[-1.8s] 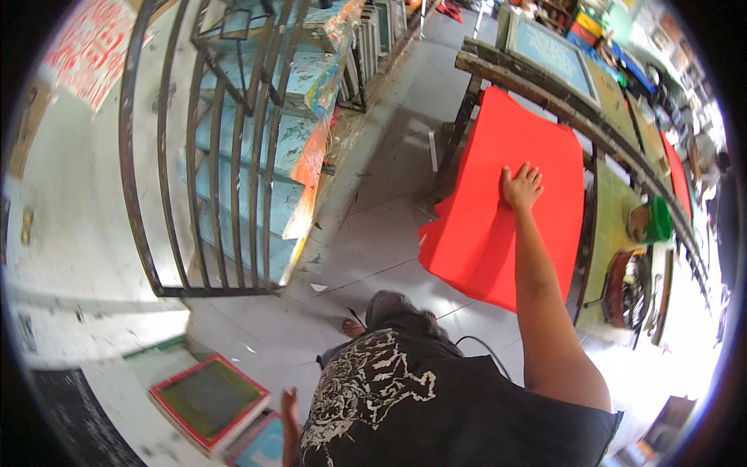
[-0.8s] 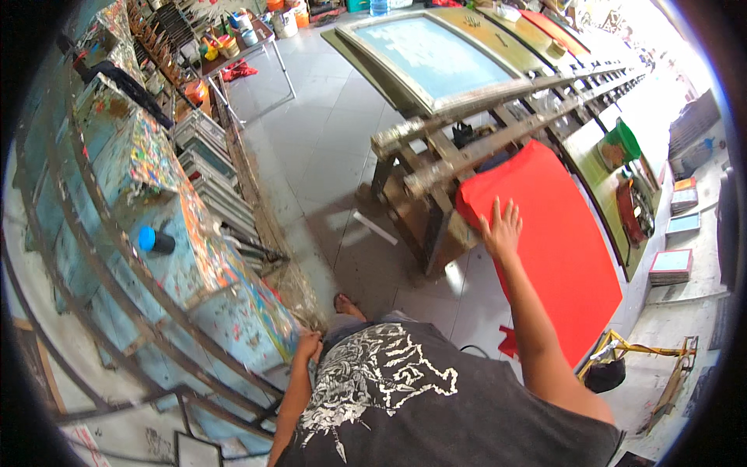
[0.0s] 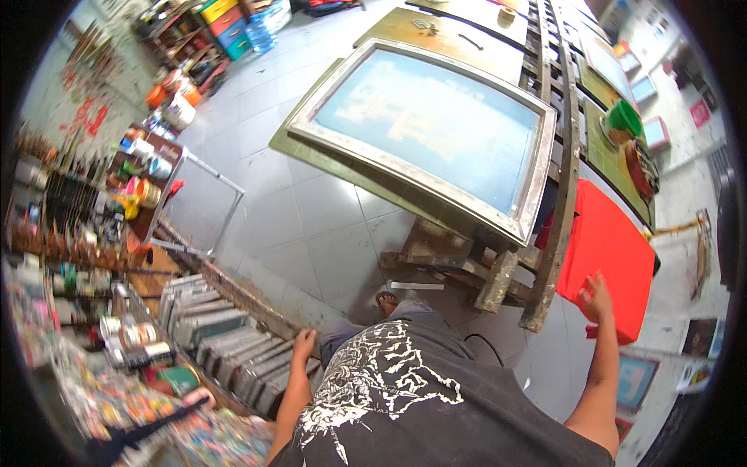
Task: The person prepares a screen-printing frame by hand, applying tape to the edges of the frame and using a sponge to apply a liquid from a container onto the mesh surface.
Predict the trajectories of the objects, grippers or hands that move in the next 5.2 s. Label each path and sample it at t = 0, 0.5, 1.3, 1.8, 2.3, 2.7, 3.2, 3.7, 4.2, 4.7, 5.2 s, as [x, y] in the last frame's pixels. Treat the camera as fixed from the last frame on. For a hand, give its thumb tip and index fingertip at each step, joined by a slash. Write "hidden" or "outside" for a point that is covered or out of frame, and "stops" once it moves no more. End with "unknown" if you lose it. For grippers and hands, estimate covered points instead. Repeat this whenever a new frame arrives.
clear plastic container: outside outside outside outside [448, 3] [448, 3] outside [305, 86] [258, 228] [334, 295] [478, 387]
yellow and green sponge: hidden hidden hidden outside [442, 3] [440, 2] outside [299, 66] [235, 180] [322, 285] [492, 392]
left hand: [314, 331]/[313, 333] [236, 244]/[236, 249] [240, 142]/[236, 149] [350, 20]/[355, 15] [438, 1]/[438, 3] [432, 3]/[439, 6] outside [313, 58]/[318, 73] [267, 178]/[279, 199] [315, 256]/[334, 262] [465, 360]/[485, 355]
right hand: [583, 291]/[595, 268] [333, 209]/[335, 203] [252, 86]/[262, 85] [303, 53]/[312, 57] [337, 38]/[347, 42] [334, 34]/[341, 41] [284, 49]/[292, 55] [246, 59]/[250, 59] [235, 178]/[245, 206] [319, 295]/[323, 302] [489, 411]/[501, 411]

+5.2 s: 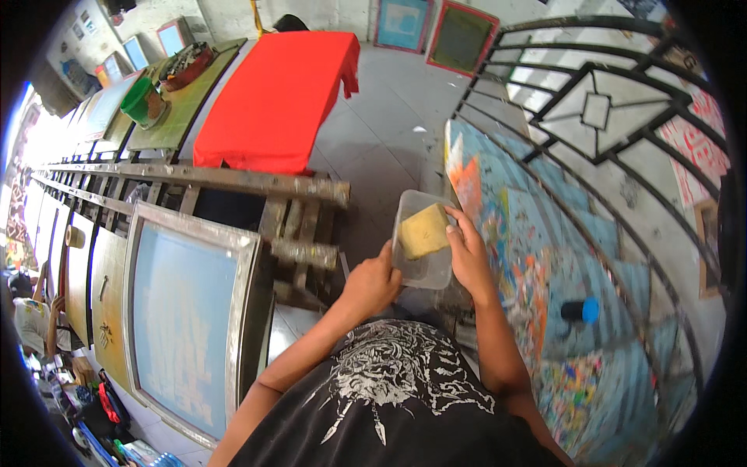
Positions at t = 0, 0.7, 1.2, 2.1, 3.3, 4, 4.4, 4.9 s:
clear plastic container: [423, 239] [417, 54] [377, 3] outside [122, 59] [92, 108] stops
yellow and green sponge: [424, 231] [409, 55] outside outside [121, 46] [92, 87] [86, 104] [88, 107]
left hand: [394, 270]/[386, 243] [413, 82]/[401, 76] [371, 16]/[363, 17] [267, 5]/[262, 13] [124, 63]/[124, 67] [98, 109]/[99, 114] [107, 89]/[103, 97] [145, 74]/[145, 78]
right hand: [446, 226]/[445, 207] [417, 70]/[406, 46] [380, 1]/outside outside [119, 48]/[116, 55] [91, 90]/[89, 97] [87, 110]/[87, 115] [90, 113]/[88, 116]

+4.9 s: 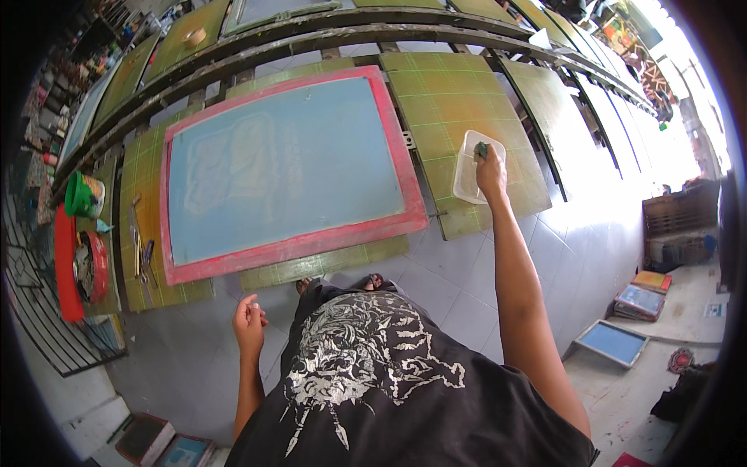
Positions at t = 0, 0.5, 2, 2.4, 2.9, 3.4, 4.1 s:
yellow and green sponge: [481, 151] [495, 147] [207, 248] [177, 262] [362, 217] [460, 193] hidden
left hand: [255, 305]/[256, 297] [240, 340]/[243, 337] [188, 293]/[177, 271] [192, 292]/[179, 269] [192, 292]/[179, 271] [185, 292]/[171, 275] [144, 197]/[141, 192]
right hand: [480, 156]/[486, 146] [492, 150]/[496, 138] [212, 259]/[219, 251] [189, 275]/[189, 262] [360, 226]/[372, 218] [454, 200]/[467, 191] [485, 166]/[500, 154]

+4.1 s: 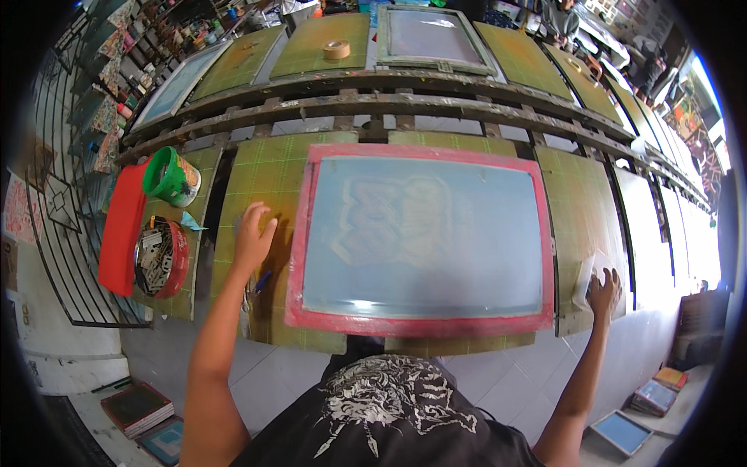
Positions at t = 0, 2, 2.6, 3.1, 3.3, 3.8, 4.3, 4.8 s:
roll of brown tape: [336, 50] [272, 211] [276, 375] [356, 379] [379, 376] [391, 376] [388, 361] [389, 356]
left hand: [272, 220]/[266, 211] [228, 208]/[232, 202] [241, 379]/[275, 345] [378, 387]/[346, 365] [398, 383]/[368, 362] [394, 393]/[387, 358] [387, 369]/[387, 350] [391, 362]/[389, 344]
right hand: [595, 279]/[607, 270] [290, 227]/[273, 214] [303, 390]/[298, 363] [372, 380]/[375, 359] [393, 372]/[394, 360] [410, 370]/[412, 369] [475, 329]/[477, 317] [497, 320]/[496, 319]

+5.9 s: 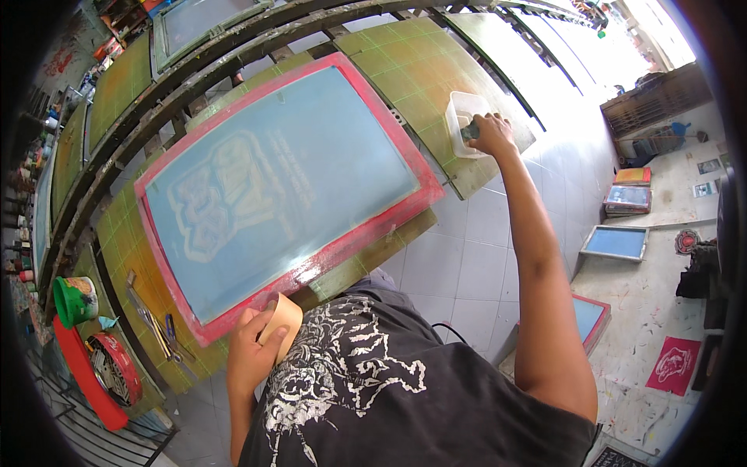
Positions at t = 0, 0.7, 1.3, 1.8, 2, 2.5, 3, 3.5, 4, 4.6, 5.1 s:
yellow and green sponge: [472, 131] [466, 119] [465, 118] [477, 118] [447, 162] [334, 229] [205, 318] [337, 216] [481, 125] [474, 154] [474, 154]
roll of brown tape: [279, 326] [282, 326] [281, 333] [280, 339] [268, 349] [220, 395] [212, 409] [209, 406] [222, 400] [230, 401] [222, 417]
left hand: [284, 330]/[275, 315] [287, 327]/[278, 313] [286, 335]/[278, 324] [285, 340]/[275, 326] [273, 352]/[263, 338] [224, 398]/[215, 384] [215, 411]/[206, 399] [210, 408]/[204, 398] [224, 403]/[215, 392] [234, 404]/[222, 390] [225, 419]/[216, 408]
right hand: [471, 144]/[477, 123] [466, 124]/[468, 121] [467, 122]/[466, 118] [471, 125]/[479, 109] [443, 168]/[449, 145] [336, 234]/[341, 218] [219, 329]/[213, 312] [344, 210]/[357, 183] [475, 120]/[492, 125] [247, 271]/[241, 256] [225, 285]/[220, 284]

